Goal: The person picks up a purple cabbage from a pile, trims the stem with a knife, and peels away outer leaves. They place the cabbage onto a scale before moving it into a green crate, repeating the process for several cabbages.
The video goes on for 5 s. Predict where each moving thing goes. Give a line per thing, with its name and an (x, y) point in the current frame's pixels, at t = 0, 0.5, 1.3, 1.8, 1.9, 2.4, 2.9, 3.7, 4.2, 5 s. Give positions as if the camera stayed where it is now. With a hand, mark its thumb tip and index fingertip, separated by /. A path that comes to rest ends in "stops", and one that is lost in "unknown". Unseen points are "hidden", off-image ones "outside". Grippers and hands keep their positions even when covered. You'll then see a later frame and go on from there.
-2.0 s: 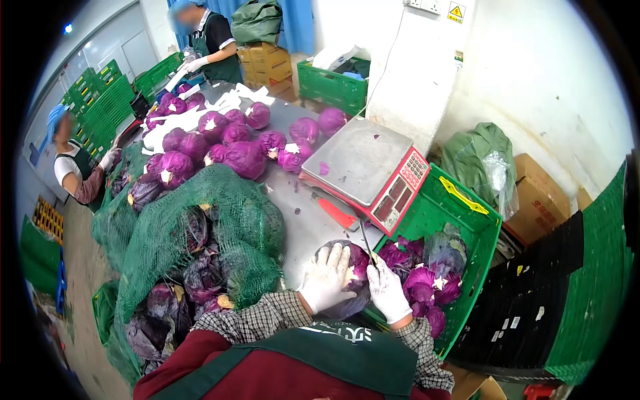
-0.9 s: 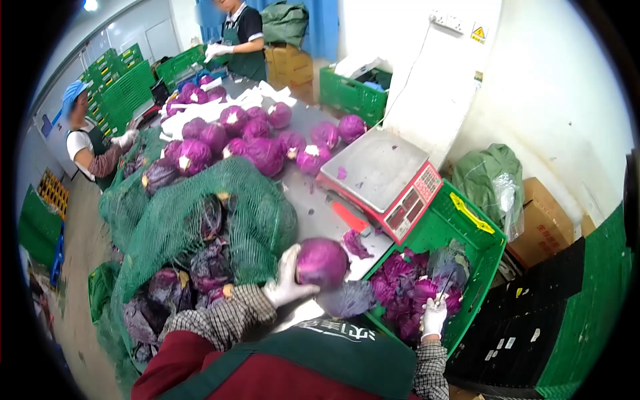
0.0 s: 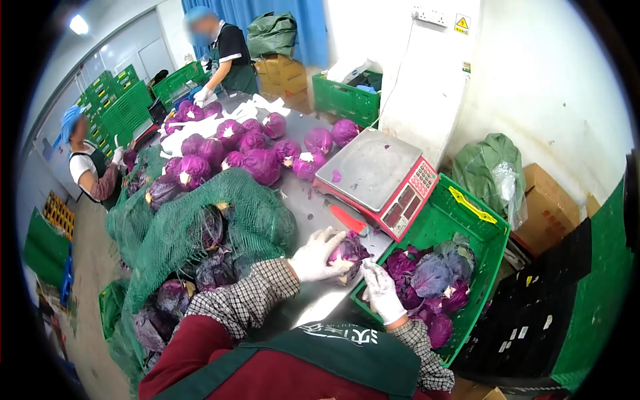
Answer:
purple cabbage: (343, 258) (341, 260) (329, 272) (346, 260) (346, 259) (362, 261) (357, 269) (343, 267) (344, 266) (336, 262)
trimming knife: (365, 272) (357, 260) (365, 260) (370, 259) (366, 256) (372, 257) (409, 279) (365, 257) (426, 270) (428, 274)
purple outer cabbage leaf: hidden hidden (388, 262) (439, 288) (439, 288) (439, 288) hidden hidden hidden hidden
left hand: (347, 274)/(336, 231) (341, 290)/(324, 236) (326, 299)/(319, 250) (347, 285)/(336, 232) (349, 287)/(333, 235) (368, 288)/(363, 244) (354, 295)/(345, 249) (350, 288)/(328, 245) (346, 275)/(337, 238) (328, 269)/(331, 239)
right hand: (367, 285)/(366, 266) (349, 289)/(354, 272) (421, 271)/(422, 269) (368, 282)/(374, 262) (365, 281)/(372, 260) (372, 278)/(390, 258) (412, 270)/(407, 273) (362, 275)/(365, 272) (406, 288)/(420, 272) (413, 292)/(414, 290)

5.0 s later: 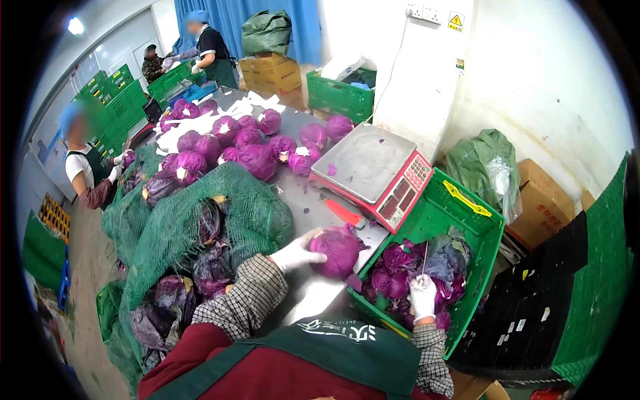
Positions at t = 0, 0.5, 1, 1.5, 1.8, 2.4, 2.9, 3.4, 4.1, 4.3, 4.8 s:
purple cabbage: (333, 254) (323, 266) (313, 279) (333, 266) (336, 271) (349, 272) (332, 279) (332, 279) (328, 273) (330, 274) (322, 266)
trimming knife: (424, 266) (356, 268) (368, 256) (388, 249) (364, 259) (358, 259) (372, 251) (387, 259) (416, 273) (351, 268) (411, 266)
left hand: (325, 261)/(327, 231) (313, 278)/(316, 247) (295, 265)/(305, 259) (334, 285)/(329, 237) (336, 300)/(324, 240) (357, 294)/(342, 248) (332, 305)/(320, 256) (339, 280)/(320, 256) (332, 264)/(323, 252) (336, 264)/(326, 252) (321, 245)/(321, 247)
right hand: (410, 284)/(411, 281) (345, 277)/(345, 272) (358, 270)/(359, 267) (381, 272)/(388, 254) (359, 280)/(362, 261) (359, 283)/(372, 264) (369, 285)/(372, 264) (376, 272)/(388, 263) (405, 285)/(417, 274) (346, 283)/(351, 267) (395, 282)/(404, 274)

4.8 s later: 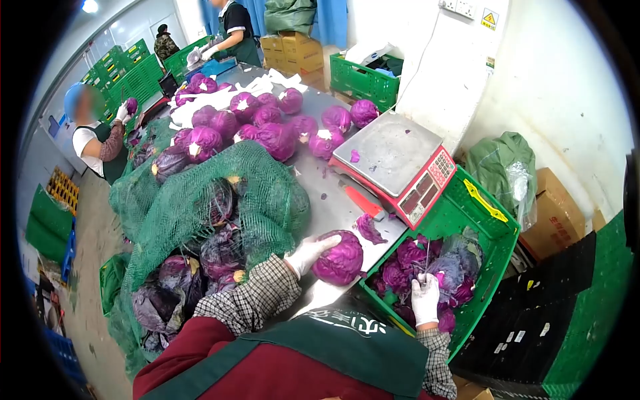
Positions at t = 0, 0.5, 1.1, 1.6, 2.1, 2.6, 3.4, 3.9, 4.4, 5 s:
purple cabbage: (337, 258) (342, 261) (335, 294) (342, 309) (334, 283) (330, 256) (351, 251) (361, 244) (362, 238) (347, 262)
trimming knife: (426, 265) (388, 259) (442, 248) (356, 245) hidden hidden (384, 232) (373, 249) (376, 233) (430, 275)
left hand: (338, 236)/(337, 237) (324, 234)/(347, 236) (341, 261)/(385, 281) (337, 275)/(383, 300) (335, 258)/(371, 269) (306, 249)/(320, 258) (348, 277)/(339, 220) (361, 272)/(349, 220) (368, 262)/(351, 219) (344, 277)/(337, 240)
right hand: (408, 280)/(418, 273) (371, 282)/(377, 271) (437, 260)/(438, 260) (357, 274)/(348, 263) (397, 268)/(399, 262) (347, 263)/(357, 241) (370, 250)/(377, 236) (368, 260)/(379, 242) (377, 239)/(381, 232) (435, 271)/(429, 273)

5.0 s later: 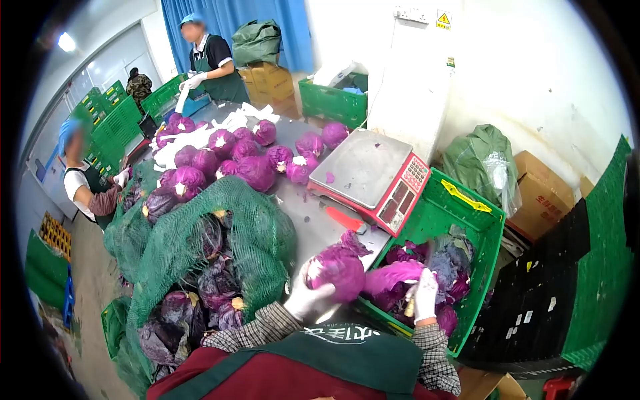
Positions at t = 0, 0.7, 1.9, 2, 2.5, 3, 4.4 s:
purple cabbage: (335, 275) (338, 273) (308, 283) (308, 283) (307, 273) (303, 271) (299, 272)
trimming knife: (420, 276) (361, 269) (416, 241) (419, 238) (356, 263) (358, 260) hidden
left hand: (334, 289)/(323, 257) (343, 290)/(324, 252) (315, 258)/(345, 274) (313, 259)/(347, 271) (271, 258)/(310, 242) (266, 270)/(299, 244) (295, 289)/(309, 268)
right hand: (424, 272)/(418, 275) (359, 282)/(359, 274) (406, 254)/(407, 249) (398, 261)/(406, 250) (342, 298)/(341, 281) (352, 269)/(353, 261) (343, 277)/(343, 256)

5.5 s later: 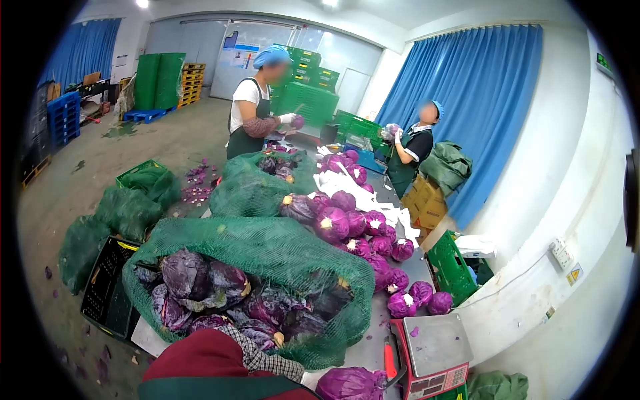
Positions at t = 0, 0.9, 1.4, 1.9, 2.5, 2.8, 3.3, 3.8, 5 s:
purple cabbage: (350, 386) (357, 383) hidden hidden (346, 197) stops
purple cabbage: (326, 290) (326, 290) (326, 290) (326, 290) (326, 290) (320, 279) (294, 291) (353, 387) (376, 392)
trimming knife: hidden hidden hidden hidden (377, 396) (374, 399) outside outside outside

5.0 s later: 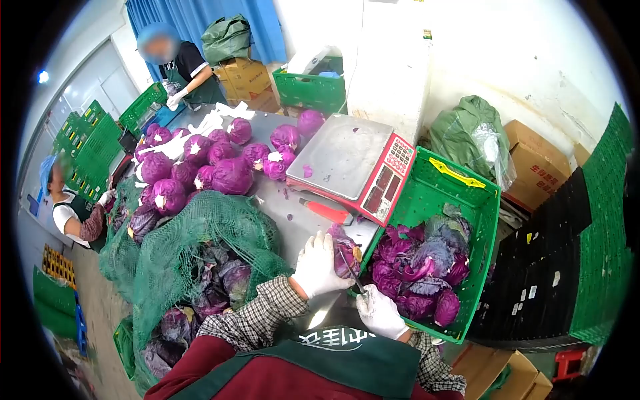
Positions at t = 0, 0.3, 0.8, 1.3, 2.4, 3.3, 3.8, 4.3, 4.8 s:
purple cabbage: (338, 256) (340, 252) (318, 268) (332, 271) (308, 265) hidden hidden hidden (329, 272)
trimming knife: (351, 270) (361, 265) (373, 261) (350, 257) (448, 271) hidden hidden hidden (357, 260)
left hand: (349, 282)/(325, 232) (353, 275)/(329, 231) (328, 288)/(301, 246) (344, 295)/(323, 246) (315, 269)/(297, 244) unknown
right hand: (360, 297)/(363, 292) (365, 280)/(369, 280) (362, 283)/(364, 274) (353, 292)/(353, 271) (435, 272)/(436, 269) unknown

